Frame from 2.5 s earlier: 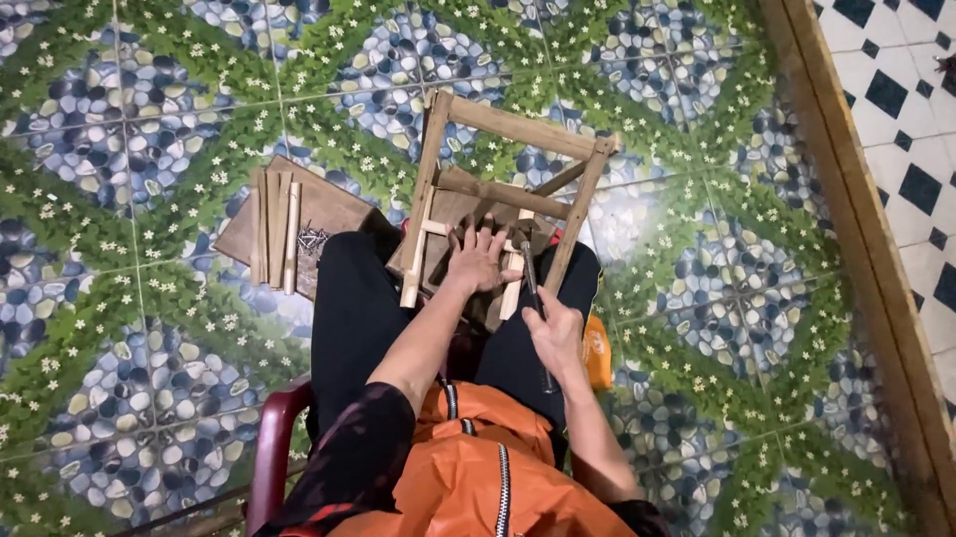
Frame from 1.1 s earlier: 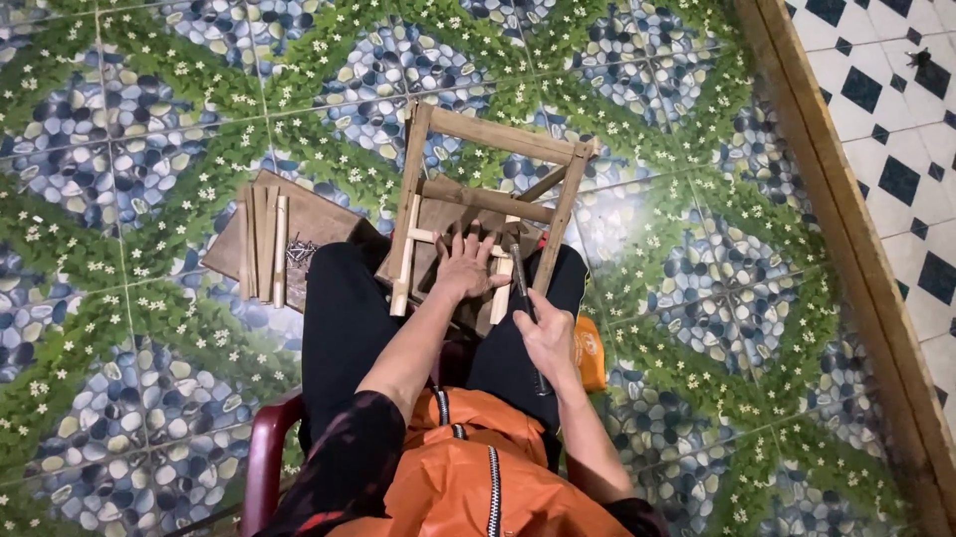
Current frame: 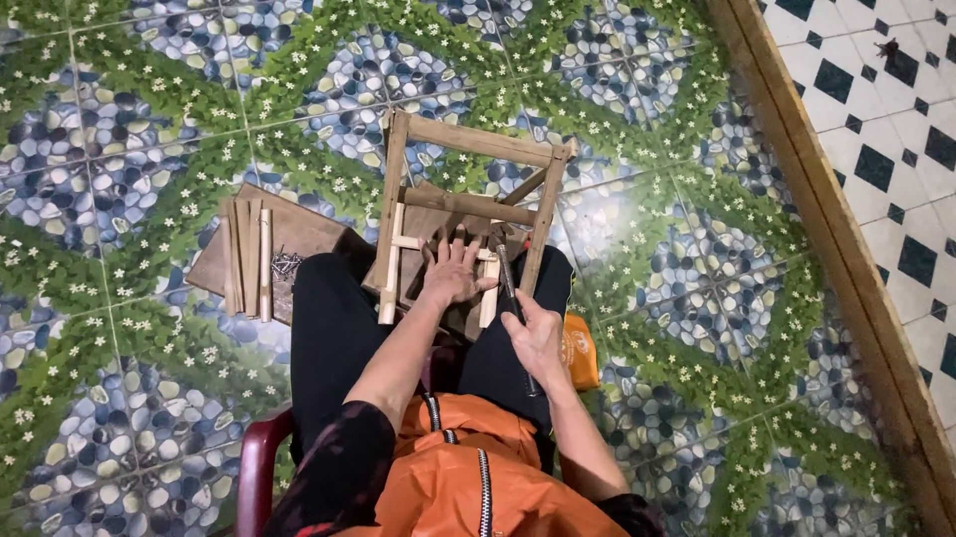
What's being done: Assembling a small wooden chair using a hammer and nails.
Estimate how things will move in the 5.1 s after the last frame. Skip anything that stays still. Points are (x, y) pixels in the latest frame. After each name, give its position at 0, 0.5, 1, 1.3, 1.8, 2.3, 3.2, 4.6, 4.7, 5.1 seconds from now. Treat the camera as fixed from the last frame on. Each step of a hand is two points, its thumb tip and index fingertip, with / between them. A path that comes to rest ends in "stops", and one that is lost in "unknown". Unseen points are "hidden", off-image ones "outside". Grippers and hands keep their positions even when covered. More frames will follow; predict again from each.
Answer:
left hand: (498, 279)/(477, 237) (498, 280)/(477, 238) (479, 290)/(474, 248) (483, 288)/(476, 247) (472, 276)/(468, 259) (465, 259)/(470, 252) (457, 259)/(460, 256) (486, 301)/(462, 241) (486, 300)/(460, 240) (481, 280)/(458, 247)

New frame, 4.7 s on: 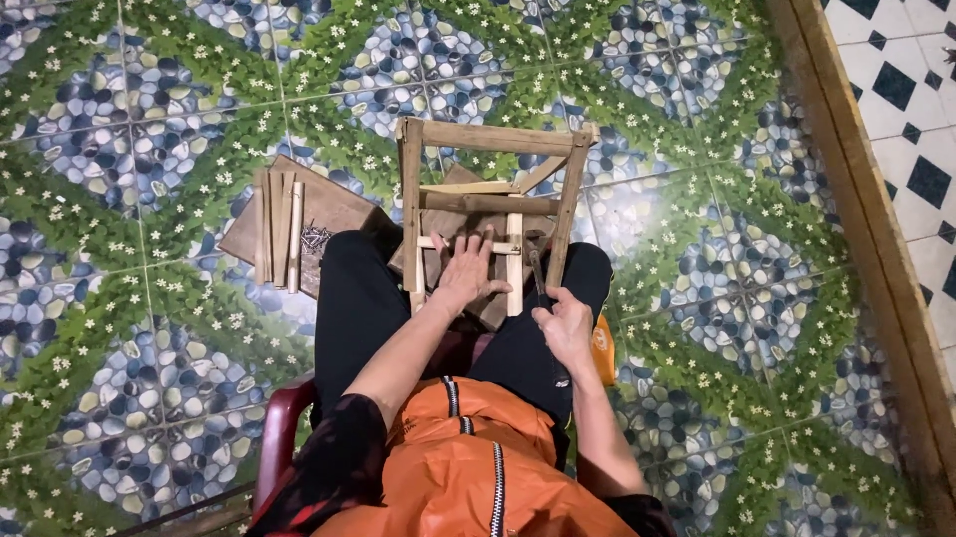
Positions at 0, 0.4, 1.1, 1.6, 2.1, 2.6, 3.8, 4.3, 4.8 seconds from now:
claw hammer: (542, 295) (546, 297) (520, 320) (526, 317) (548, 314) (544, 310) (528, 316) (539, 296) (532, 291)
left hand: (512, 291)/(490, 228) (508, 269)/(487, 234) (489, 247)/(488, 249) stops
right hand: (542, 312)/(548, 294) (546, 315)/(551, 297) (520, 342)/(523, 321) (527, 337)/(530, 318) (544, 333)/(549, 311) (539, 322)/(546, 301) (527, 337)/(529, 317) (536, 317)/(542, 292) (530, 311)/(535, 292)

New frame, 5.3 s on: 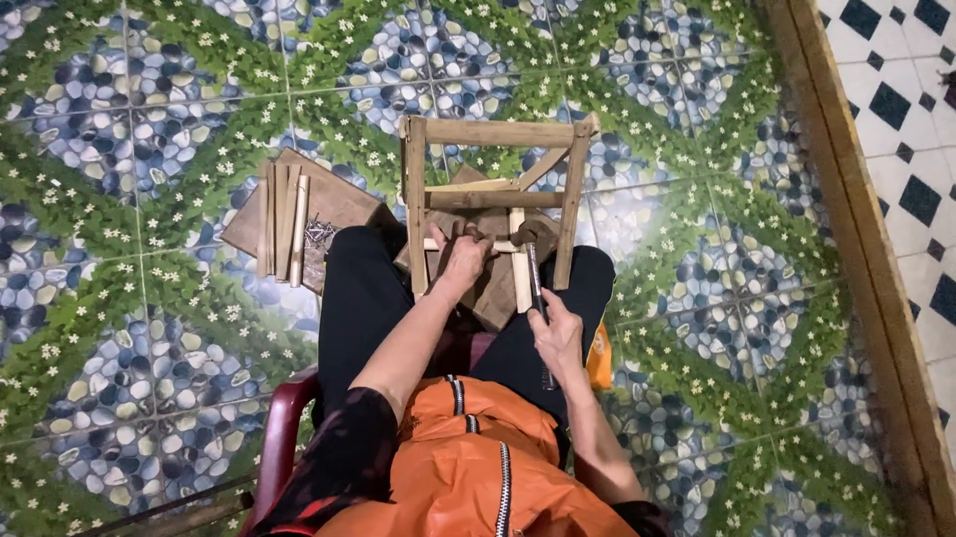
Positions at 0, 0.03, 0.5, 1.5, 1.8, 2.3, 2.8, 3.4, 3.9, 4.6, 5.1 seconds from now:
left hand: (497, 244)/(494, 245) (496, 247)/(495, 248) (497, 244)/(496, 248) (498, 241)/(498, 242) (497, 240)/(500, 241) (493, 241)/(500, 240) (488, 239)/(500, 236) (477, 236)/(496, 231) (467, 235)/(492, 227) (453, 233)/(485, 222) (446, 232)/(483, 219)

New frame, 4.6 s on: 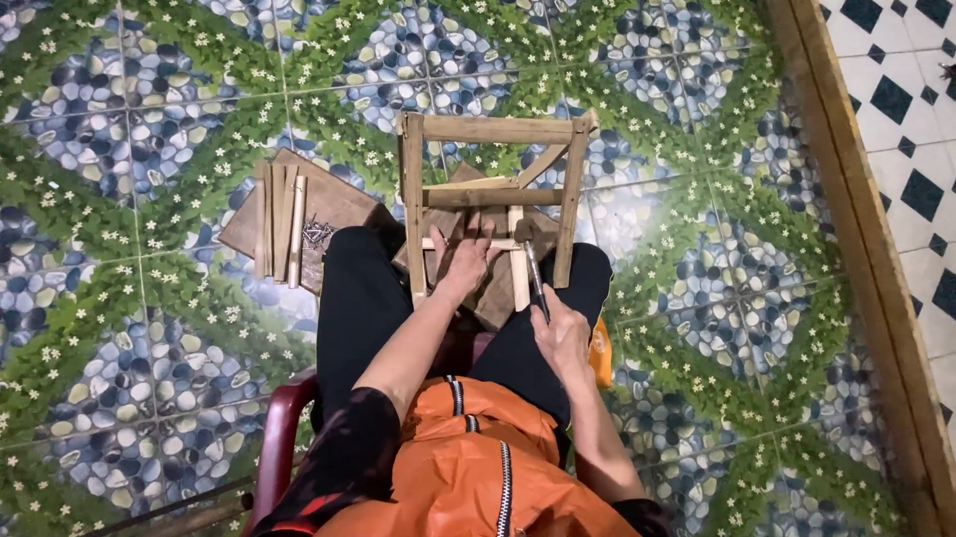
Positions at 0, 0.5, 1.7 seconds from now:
left hand: (450, 233)/(483, 222) (444, 232)/(480, 219) (431, 229)/(468, 209)

